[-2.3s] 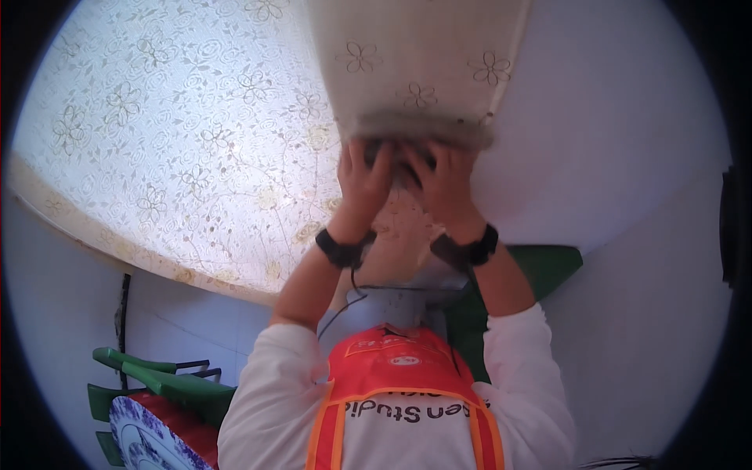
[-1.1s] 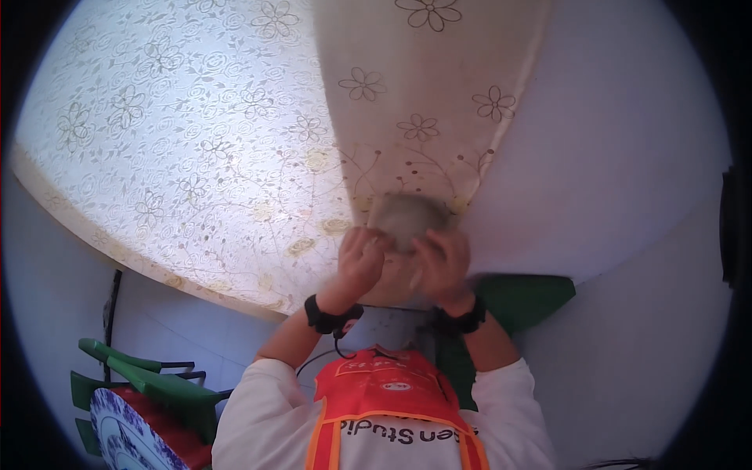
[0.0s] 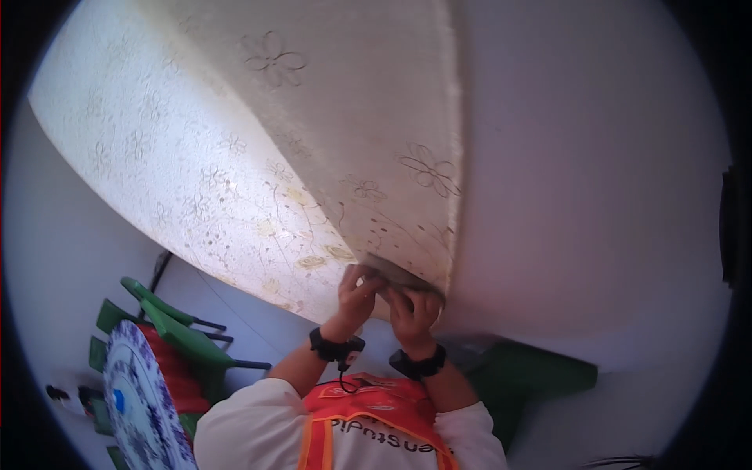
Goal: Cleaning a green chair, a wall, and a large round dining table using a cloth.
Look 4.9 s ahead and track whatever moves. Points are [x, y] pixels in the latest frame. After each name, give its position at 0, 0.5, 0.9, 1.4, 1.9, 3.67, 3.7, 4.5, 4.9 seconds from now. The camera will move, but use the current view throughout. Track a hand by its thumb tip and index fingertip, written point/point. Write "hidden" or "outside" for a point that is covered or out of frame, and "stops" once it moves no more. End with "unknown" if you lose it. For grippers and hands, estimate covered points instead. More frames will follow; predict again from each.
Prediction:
gray cleaning cloth: [399, 277] [360, 297] [244, 291] [196, 263] [199, 220] [174, 193] [177, 194] [176, 213] [156, 187]
cream floral curtain: [282, 159] [222, 244] stops
cream floral curtain: hidden [127, 205] [127, 205] [127, 205] [127, 205] [153, 143] [154, 144] [161, 154] [157, 150]
left hand: [378, 285]/[384, 281] [351, 311]/[355, 304] [238, 300]/[239, 295] [194, 269]/[192, 260] [196, 222]/[196, 213] [164, 179]/[175, 172] [165, 179]/[175, 172] [155, 205]/[159, 202] [147, 193]/[149, 189]
right hand: [395, 297]/[396, 296] [364, 322]/[360, 312] [254, 313]/[240, 304] [206, 275]/[195, 265] [204, 229]/[200, 215] [175, 188]/[178, 182] [178, 190]/[181, 184] [175, 217]/[176, 215] [158, 188]/[155, 181]

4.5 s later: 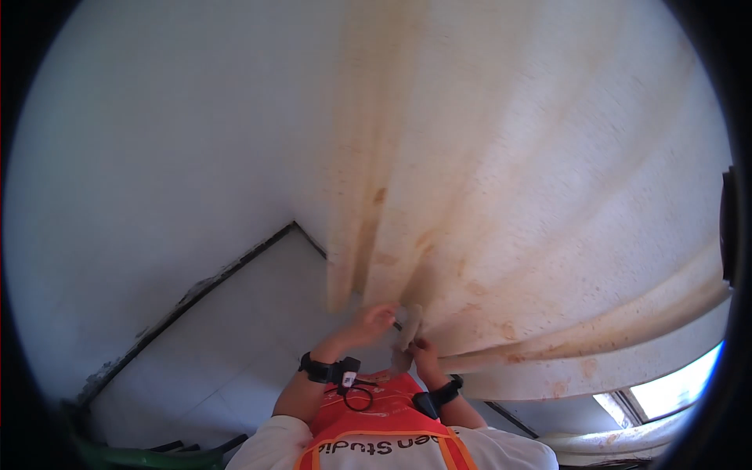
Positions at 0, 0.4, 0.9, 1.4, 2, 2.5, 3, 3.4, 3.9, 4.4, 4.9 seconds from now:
gray cleaning cloth: [408, 329] [420, 265] [429, 243] [435, 228] [415, 21] [380, 83] [391, 44] [399, 36] [411, 73] [427, 143] [475, 52]
cream floral curtain: [517, 200] [513, 177] [503, 124] [469, 115] [466, 147] [493, 143] [502, 134] [496, 132] [493, 161] [492, 156] [515, 168]
left hand: [395, 320]/[401, 310] [346, 248]/[349, 234] [380, 173]/[386, 154] [345, 113]/[344, 117] [347, 106]/[340, 114] [347, 107]/[351, 88] [376, 68]/[380, 42] [380, 60]/[388, 30] [386, 94]/[401, 71] [400, 158]/[420, 142] [445, 73]/[464, 47]
right hand: [411, 345]/[408, 337] [425, 271]/[436, 252] [393, 210]/[412, 207] [431, 230]/[448, 225] [436, 44]/[419, 14] [386, 98]/[383, 77] [386, 60]/[385, 52] [393, 49]/[393, 42] [405, 90]/[406, 83] [433, 161]/[430, 146] [488, 66]/[482, 49]

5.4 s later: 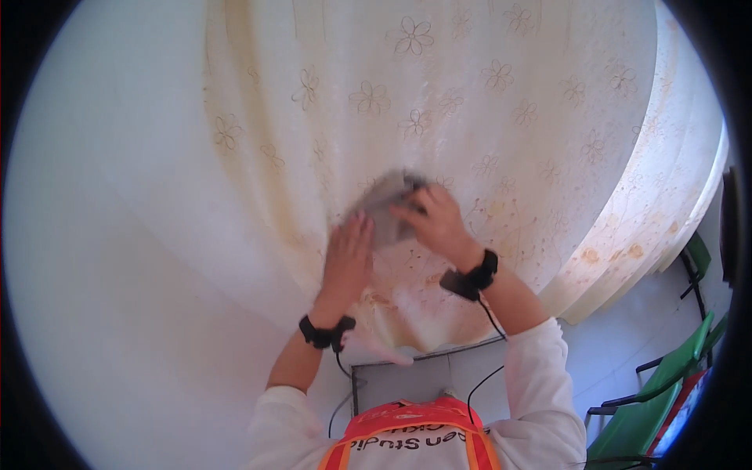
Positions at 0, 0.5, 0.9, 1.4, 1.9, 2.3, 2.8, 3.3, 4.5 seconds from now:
gray cleaning cloth: [387, 207] [380, 213] [385, 163] [397, 170] [405, 195] [399, 183] [388, 222] [369, 248] [275, 60]
cream floral curtain: [458, 153] [451, 157] [473, 143] [487, 128] [492, 94] [488, 88] [484, 169] [467, 194] [414, 198]
left hand: [369, 254]/[368, 218] [368, 248]/[369, 215] [383, 215]/[377, 175] [388, 216]/[388, 185] [393, 228]/[392, 199] [393, 217]/[389, 188] [377, 257]/[381, 232] [356, 274]/[358, 256] [311, 273]/[305, 247]
right hand: [415, 220]/[398, 206] [404, 215]/[390, 190] [411, 170]/[394, 137] [418, 175]/[407, 145] [425, 187]/[412, 160] [416, 180]/[402, 152] [413, 225]/[394, 204] [385, 257]/[369, 234] [278, 42]/[275, 7]

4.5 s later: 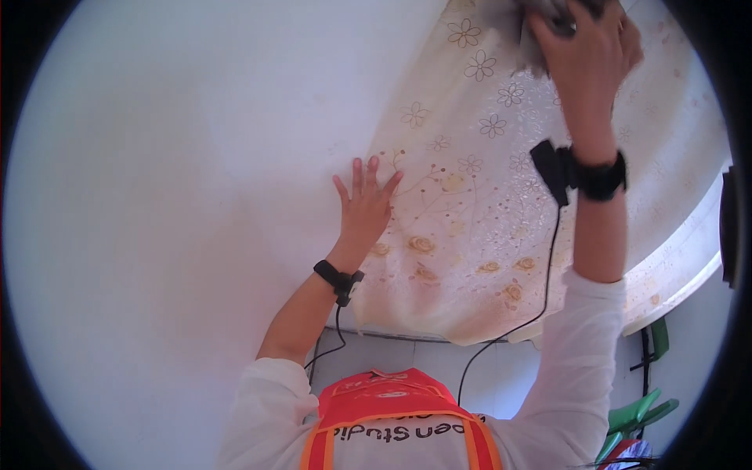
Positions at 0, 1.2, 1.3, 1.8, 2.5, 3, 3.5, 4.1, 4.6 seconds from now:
gray cleaning cloth: [535, 23] [477, 153] [497, 118] [509, 62] [563, 73] [448, 148] [445, 216] [453, 230] [529, 127]
cream floral curtain: [517, 176] [564, 202] [561, 201] [552, 187] [542, 182] [528, 206] [529, 221] [530, 186] [515, 181]
left hand: [385, 199]/[399, 172] [378, 210]/[405, 179] [379, 209]/[406, 179] [378, 198]/[405, 170] [377, 197]/[398, 167] [364, 191]/[389, 165] [362, 191]/[387, 167] [359, 195]/[377, 158] [358, 195]/[374, 160]
right hand: [548, 17]/[567, 0] [480, 157]/[494, 142] [509, 108]/[522, 93] [519, 24]/outside [579, 45]/[582, 22] [439, 162]/[436, 135] [443, 223]/[439, 207] [450, 240]/[445, 225] [517, 136]/[528, 111]

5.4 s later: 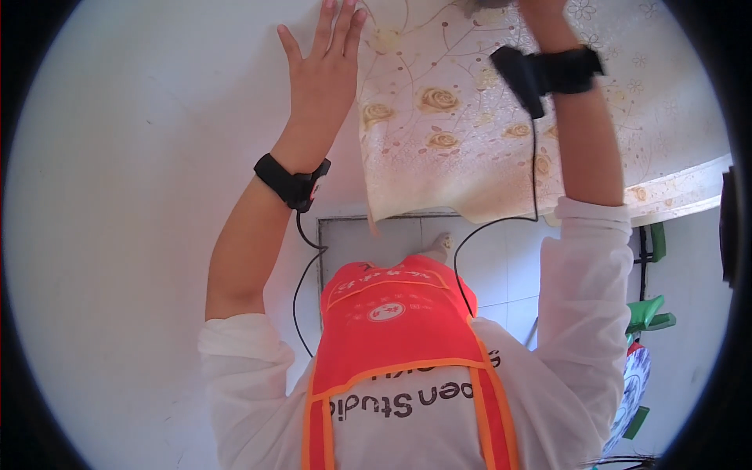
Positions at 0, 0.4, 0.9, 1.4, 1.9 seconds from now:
gray cleaning cloth: [491, 5] [391, 128] [481, 18] [411, 115] [557, 12]
cream floral curtain: [523, 123] [535, 71] [543, 63] [550, 75] [541, 90]
left hand: [345, 50]/[364, 11] [330, 68]/[349, 20] [328, 69]/[345, 18] [329, 60]/[350, 11] [325, 74]/[338, 16]

